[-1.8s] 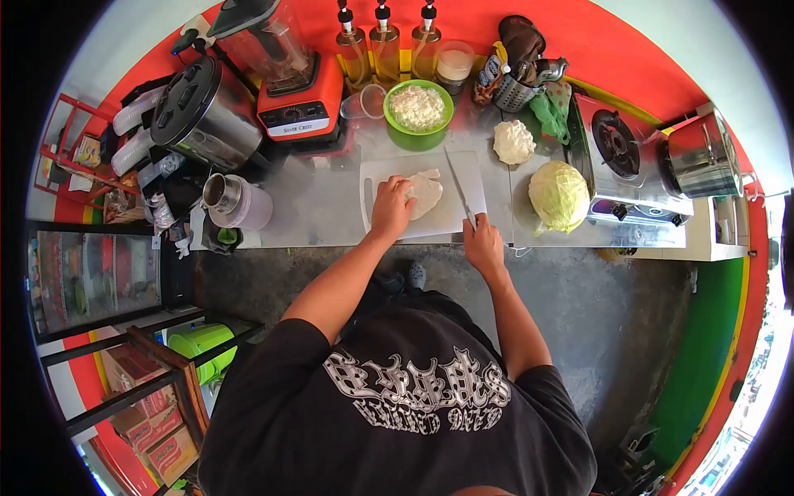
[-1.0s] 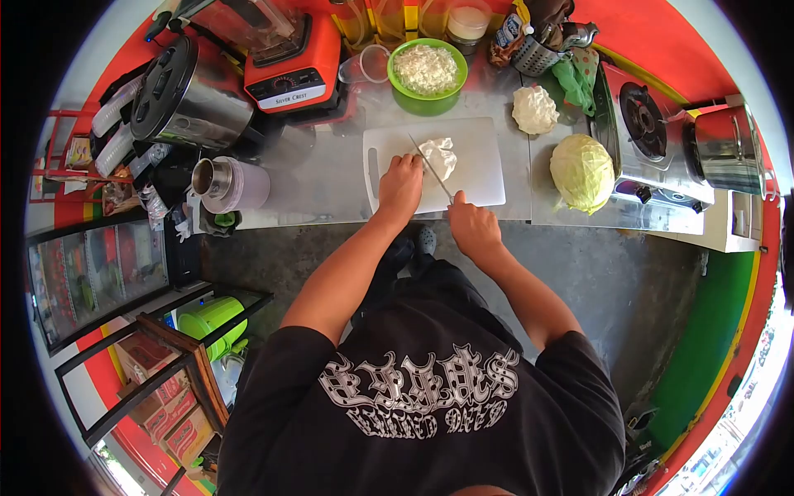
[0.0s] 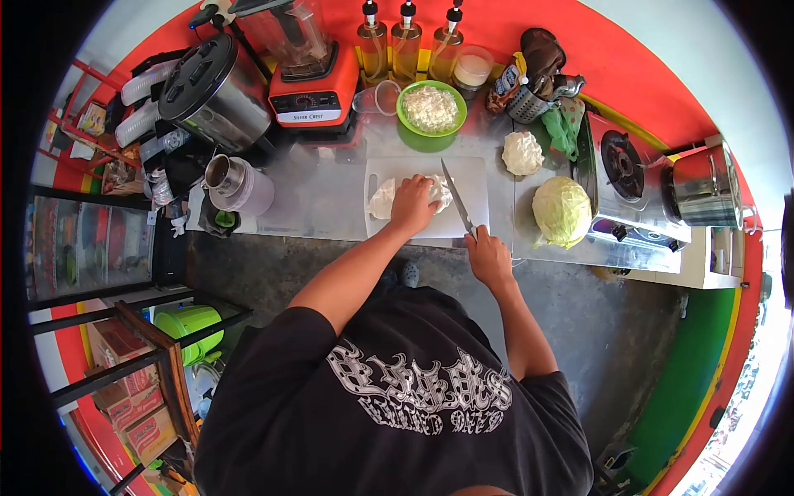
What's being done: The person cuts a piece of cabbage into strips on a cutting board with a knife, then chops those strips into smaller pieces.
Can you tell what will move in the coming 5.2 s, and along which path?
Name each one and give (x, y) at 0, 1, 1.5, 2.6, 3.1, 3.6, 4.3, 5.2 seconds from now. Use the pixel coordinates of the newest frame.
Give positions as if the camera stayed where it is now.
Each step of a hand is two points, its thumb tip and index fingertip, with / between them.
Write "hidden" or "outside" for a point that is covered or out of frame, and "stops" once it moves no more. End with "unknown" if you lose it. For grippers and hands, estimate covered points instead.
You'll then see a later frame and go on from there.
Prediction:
kitchen knife: (458, 201) (458, 206) (459, 208) (440, 210) (435, 201) (438, 193) (436, 211) (428, 196)
pale cabbage piece: (434, 192) (434, 203) (423, 212) (427, 202) stops
left hand: (433, 198)/(431, 181) (422, 203)/(427, 188) (415, 198)/(422, 186) (432, 205)/(424, 181) (432, 204)/(423, 180) (424, 207)/(416, 181) stops
right hand: (468, 234)/(481, 235) (467, 237)/(478, 236) (467, 238)/(478, 237) (448, 240)/(458, 243) (449, 234)/(452, 234) (444, 222)/(456, 222) (442, 244)/(456, 243) (439, 235)/(452, 234)

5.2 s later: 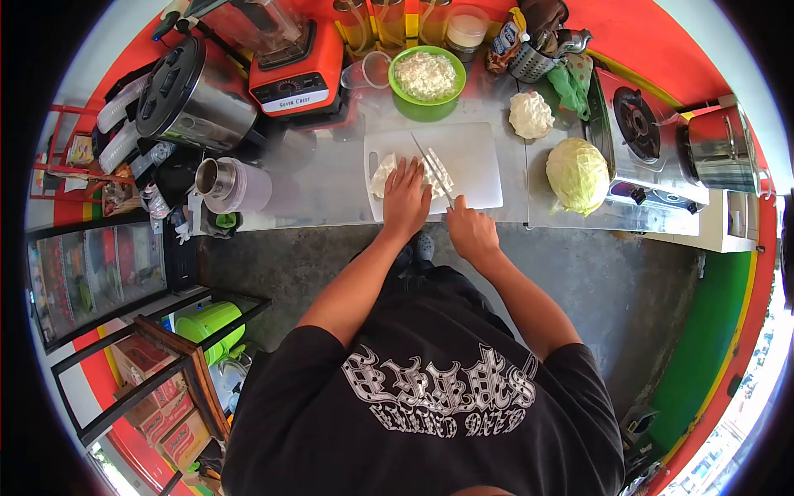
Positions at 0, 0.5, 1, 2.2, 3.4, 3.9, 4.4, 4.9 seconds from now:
kitchen knife: (433, 170) (435, 184) (420, 155) (422, 175) (410, 180) (417, 175) (417, 182) (410, 183)
pale cabbage wedge: (382, 175) (382, 175) (382, 175) (382, 175) (400, 182) (388, 175) (398, 181) (393, 182)
left hand: (429, 183)/(421, 159) (429, 184)/(418, 163) (426, 182)/(416, 161) (421, 188)/(418, 180) (394, 183)/(391, 165) (378, 175)/(380, 161) (388, 188)/(395, 177) (398, 190)/(390, 176)
right hand: (449, 210)/(463, 208) (448, 221)/(461, 219) (435, 189)/(448, 188) (437, 212)/(449, 210) (431, 217)/(445, 212) (435, 211)/(448, 208) (437, 216)/(450, 212) (430, 217)/(443, 214)

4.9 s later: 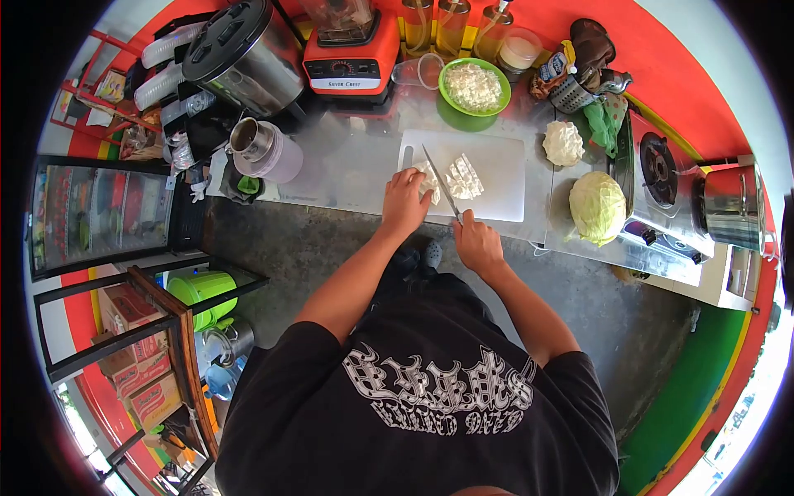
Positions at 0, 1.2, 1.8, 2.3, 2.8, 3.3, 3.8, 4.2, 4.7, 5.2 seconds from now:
kitchen knife: (443, 185) (441, 169) (438, 187) (428, 169) (443, 178) (442, 189) (431, 166) (444, 168) (439, 186) (427, 166)
right hand: (456, 221)/(469, 220) (452, 209)/(462, 206) (451, 226)/(464, 225) (447, 207)/(454, 203) (453, 215)/(466, 214) (454, 226)/(467, 225) (445, 203)/(455, 200) (452, 209)/(466, 209) (453, 224)/(465, 225) (450, 206)/(456, 201)

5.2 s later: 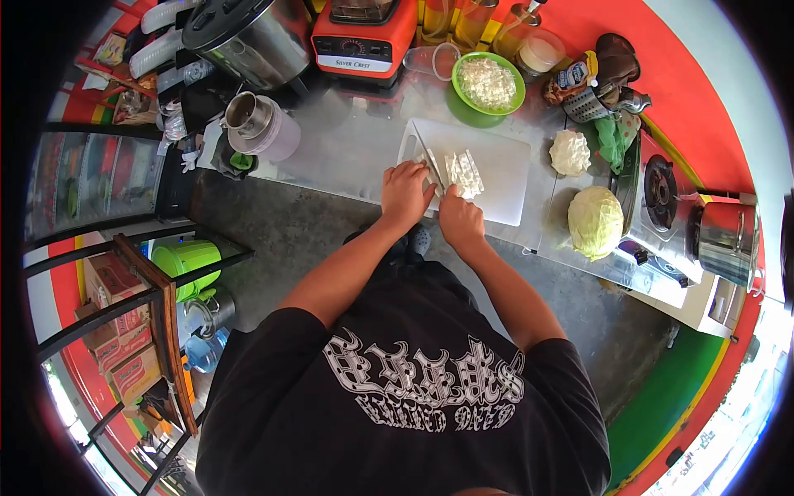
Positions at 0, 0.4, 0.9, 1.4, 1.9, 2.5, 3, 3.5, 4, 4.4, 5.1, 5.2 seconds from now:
kitchen knife: (429, 159) (448, 162) (442, 174) (438, 178) (438, 185) (425, 162) (470, 168) (461, 174) (490, 186) (516, 195) (506, 196) (507, 196)
thin cabbage strip: hidden hidden hidden hidden hidden hidden hidden (415, 156) (471, 188) (492, 194) stops
left hand: (433, 183)/(428, 167) (433, 183)/(427, 164) (433, 184)/(428, 165) (432, 185)/(427, 167) (431, 184)/(427, 169) (431, 182)/(427, 169) (423, 185)/(425, 172) (410, 160)/(410, 153) (473, 189)/(477, 184) (488, 193)/(487, 189) (493, 193)/(495, 192) (492, 192)/(494, 193)
right hand: (448, 202)/(455, 198) (452, 203)/(465, 204) (450, 215)/(463, 215) (448, 219)/(463, 218) (451, 226)/(465, 224) (440, 200)/(452, 194) (471, 208)/(485, 208) (452, 209)/(465, 217) (481, 221)/(490, 227) (511, 228)/(519, 234) (513, 224)/(520, 224) (514, 227)/(520, 226)

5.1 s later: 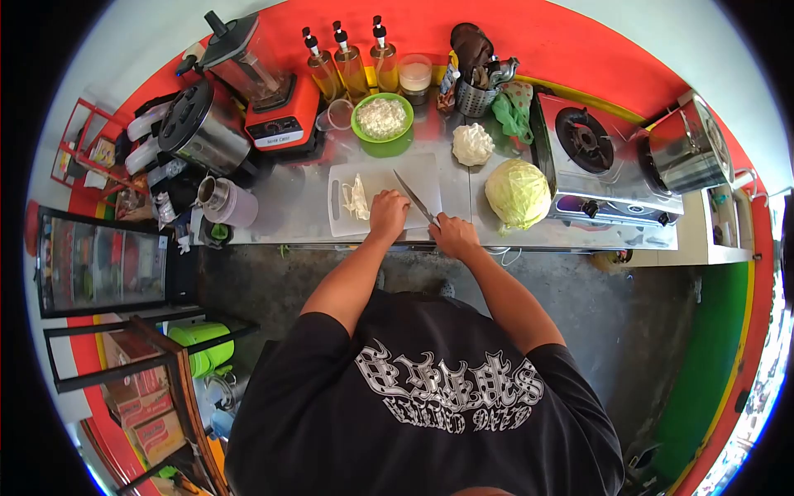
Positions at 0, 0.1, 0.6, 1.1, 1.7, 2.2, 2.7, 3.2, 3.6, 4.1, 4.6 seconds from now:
kitchen knife: (417, 201) (416, 201) (409, 193) (407, 192) (407, 192) (406, 196) (405, 191) (401, 184) stops
right hand: (431, 223)/(442, 221) (431, 224)/(441, 222) (424, 224)/(433, 221) (411, 225)/(422, 226) (412, 223)/(421, 222) (414, 228)/(418, 227) (408, 218)/(417, 218) (408, 218)/(417, 217) (409, 217)/(417, 216) (409, 225)/(415, 222) (407, 216)/(415, 215)

